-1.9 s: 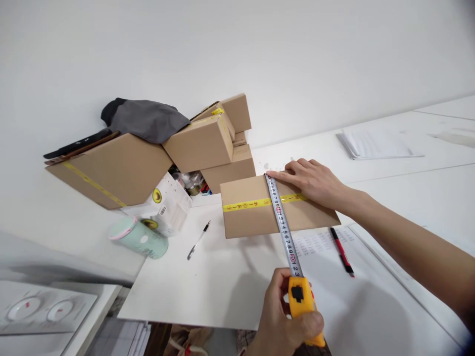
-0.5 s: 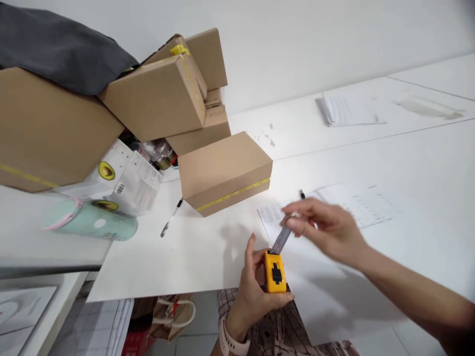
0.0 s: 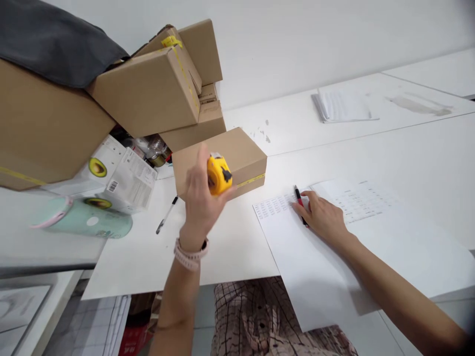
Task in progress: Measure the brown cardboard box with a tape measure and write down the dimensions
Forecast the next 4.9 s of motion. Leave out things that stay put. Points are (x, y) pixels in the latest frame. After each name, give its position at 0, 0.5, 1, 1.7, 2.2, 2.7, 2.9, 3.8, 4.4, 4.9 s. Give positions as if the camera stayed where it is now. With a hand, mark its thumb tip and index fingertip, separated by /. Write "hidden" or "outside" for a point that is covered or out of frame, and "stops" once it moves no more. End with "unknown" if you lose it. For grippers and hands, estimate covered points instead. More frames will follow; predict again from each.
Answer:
yellow tape measure: (218, 175) (211, 158) stops
red and black pen: (301, 205) (325, 199) (321, 201) (313, 198) (312, 197) (314, 197) (313, 197) (314, 195) (314, 194) (304, 209)
left hand: (236, 185)/(208, 148) (272, 202)/(275, 186) (305, 269)/(303, 225) (302, 262)/(299, 225) (302, 262)/(299, 225) (302, 262)/(299, 226) (301, 261)/(299, 226) (301, 262)/(299, 225) (302, 262)/(299, 225) (300, 254)/(299, 224)
right hand: (297, 201)/(302, 197) (317, 197)/(315, 190) (295, 193)/(297, 200) (287, 196)/(298, 203) (289, 197)/(299, 203) (289, 196)/(299, 202) (289, 196)/(300, 202) (290, 195)/(300, 201) (290, 196)/(301, 202) (302, 203)/(289, 198)

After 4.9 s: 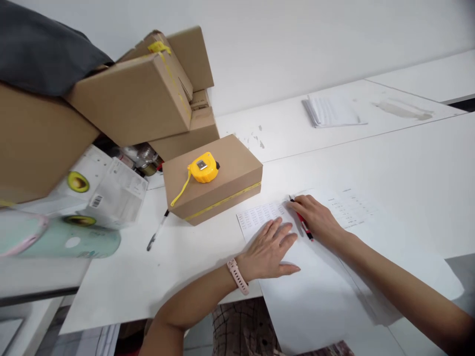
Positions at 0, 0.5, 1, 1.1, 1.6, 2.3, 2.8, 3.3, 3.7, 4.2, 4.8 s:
brown cardboard box with yellow tape: (214, 179) (214, 179) (214, 179) (214, 179) (214, 179) (214, 179) (214, 179) (214, 179) (214, 179) (214, 179) (235, 183)
yellow tape measure: (204, 168) (207, 167) (212, 176) (199, 179) (149, 192) (150, 192) (243, 286) (245, 227) (249, 228) (196, 252) (169, 231)
left hand: (302, 268)/(298, 235) (219, 174)/(200, 152) (209, 168)/(204, 160) (192, 171)/(188, 162) (137, 183)/(144, 187) (140, 185)/(148, 185) (247, 310)/(243, 257) (246, 220)/(247, 214) (249, 221)/(249, 216) (208, 257)/(189, 232) (169, 236)/(166, 213)
right hand: (300, 212)/(286, 207) (300, 198)/(284, 191) (233, 152)/(228, 159) (230, 146)/(231, 150) (239, 149)/(244, 148) (240, 149)/(250, 158) (213, 140)/(227, 149) (201, 140)/(213, 147) (200, 143)/(214, 149) (245, 114)/(242, 130) (260, 148)/(260, 144)

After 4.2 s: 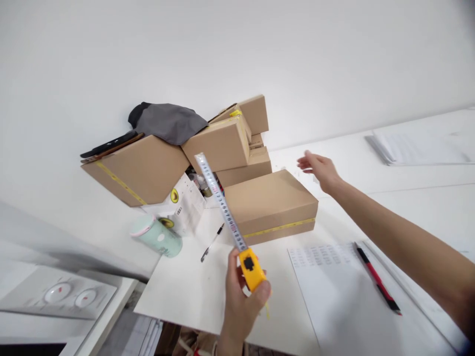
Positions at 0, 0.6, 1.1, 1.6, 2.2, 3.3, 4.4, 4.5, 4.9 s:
brown cardboard box with yellow tape: (270, 207) (291, 213) (286, 197) (282, 195) (282, 196) (275, 204) stops
yellow tape measure: (252, 270) (233, 244) (314, 282) (325, 291) (330, 291) outside (310, 279) (301, 274) (301, 274)
red and black pen: (377, 278) (377, 278) (377, 278) (377, 278) (377, 278) (377, 278) (401, 256) (445, 263) (416, 263)
left hand: (268, 276)/(247, 249) (239, 245)/(232, 226) (338, 301)/(311, 260) (350, 310)/(324, 275) (357, 319)/(326, 275) outside/(353, 326) (316, 291)/(315, 260) (351, 311)/(345, 274) (424, 337)/(393, 284)
right hand: (303, 153)/(298, 165) (321, 183)/(319, 179) (305, 161)/(303, 168) (304, 166)/(282, 162) (302, 166)/(283, 165) (449, 178)/(396, 173) (393, 252)/(383, 243) (393, 243)/(398, 248) (366, 248)/(374, 260)

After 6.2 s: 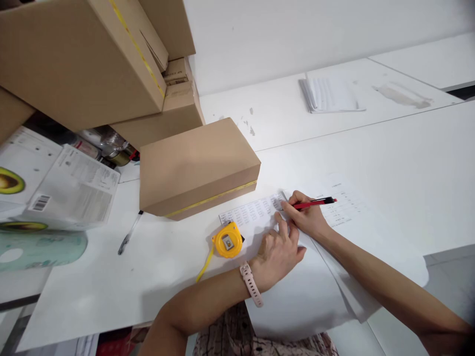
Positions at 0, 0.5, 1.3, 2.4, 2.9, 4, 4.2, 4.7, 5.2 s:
brown cardboard box with yellow tape: (199, 169) (199, 169) (199, 169) (199, 169) (199, 169) (199, 169) (199, 169) (203, 176) (239, 171)
yellow tape measure: (228, 240) (228, 240) (228, 240) (228, 240) (233, 242) (97, 195) (102, 186) (110, 180) (153, 172)
red and black pen: (310, 203) (311, 203) (312, 203) (320, 204) (279, 224) (273, 228) stops
left hand: (302, 247)/(289, 220) (302, 247)/(290, 220) (302, 247)/(290, 220) (303, 247)/(290, 220) (243, 249)/(235, 225) (81, 184)/(88, 182) (91, 179)/(88, 174) (94, 170)/(115, 173) (140, 157)/(155, 163)
right hand: (281, 202)/(293, 209) (282, 201)/(295, 209) (282, 201)/(295, 208) (285, 197)/(294, 204) (281, 210)/(263, 208) (236, 133)/(245, 135) (235, 137)/(239, 136) (236, 135)/(234, 149) (270, 125)/(266, 140)

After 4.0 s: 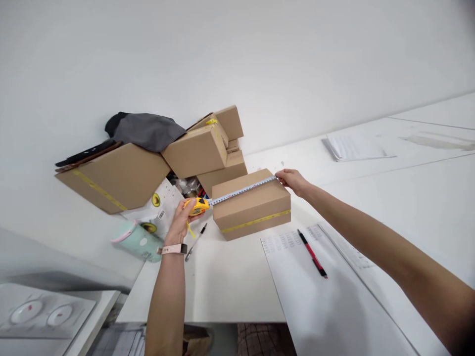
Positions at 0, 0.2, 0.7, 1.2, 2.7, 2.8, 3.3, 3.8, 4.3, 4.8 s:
brown cardboard box with yellow tape: (251, 204) (251, 204) (252, 202) (277, 198) stops
yellow tape measure: (197, 207) (197, 204) (202, 200) (224, 198) (222, 197) (223, 200) (307, 261) (318, 232) (298, 252) (243, 236)
left hand: (196, 199)/(193, 200) (197, 198)/(192, 197) (200, 193)/(204, 197) (221, 188)/(225, 192) (222, 188)/(221, 195) (227, 192)/(222, 195) (313, 255)/(303, 244) (317, 218)/(314, 223) (307, 248)/(289, 235) (250, 229)/(240, 224)
right hand: (274, 176)/(279, 177) (272, 178)/(276, 178) (274, 177)/(272, 186) (297, 171)/(296, 180) (297, 176)/(301, 182) (297, 175)/(301, 181) (273, 165)/(274, 171) (259, 174)/(265, 177) (294, 141)/(286, 149) (316, 174)/(308, 168)

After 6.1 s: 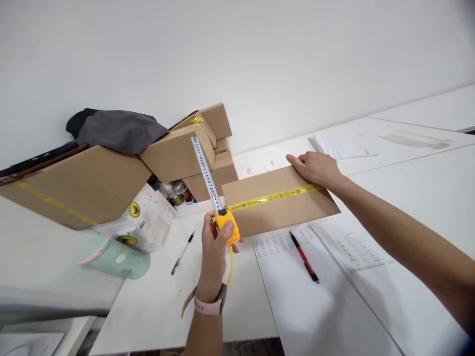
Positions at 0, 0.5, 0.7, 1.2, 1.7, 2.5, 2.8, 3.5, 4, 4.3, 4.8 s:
brown cardboard box with yellow tape: (279, 201) (272, 199) (272, 200) (271, 202) (269, 206) (271, 210) (269, 223) (261, 210) stops
yellow tape measure: (227, 226) (312, 280) (322, 291) (323, 293) (335, 299) (316, 322) (309, 331) (311, 332) (311, 326) (301, 312) (291, 293)
red and black pen: (304, 256) (304, 256) (304, 256) (304, 256) (304, 256) (304, 256) (304, 256) (304, 256) (300, 258) (312, 265) (316, 277)
white sheet with printed table: (310, 287) (310, 287) (310, 287) (310, 287) (310, 287) (310, 287) (310, 287) (310, 287) (329, 311) (329, 325) (322, 316)
left hand: (231, 218)/(224, 214) (333, 292)/(308, 262) (343, 300)/(317, 270) (338, 300)/(315, 268) (360, 321)/(319, 273) outside/(301, 291) outside/(298, 301) outside/(297, 294) outside/(288, 288) (317, 339)/(287, 280) (302, 308)/(282, 266)
right hand: (286, 156)/(298, 172) (283, 160)/(276, 159) (285, 164)/(271, 159) (285, 167)/(265, 166) (283, 168)/(264, 170) (270, 178)/(279, 177) (277, 198)/(286, 189) (297, 208)/(286, 210) (294, 255)/(306, 261) (311, 267)/(305, 269) (331, 290)/(321, 295)

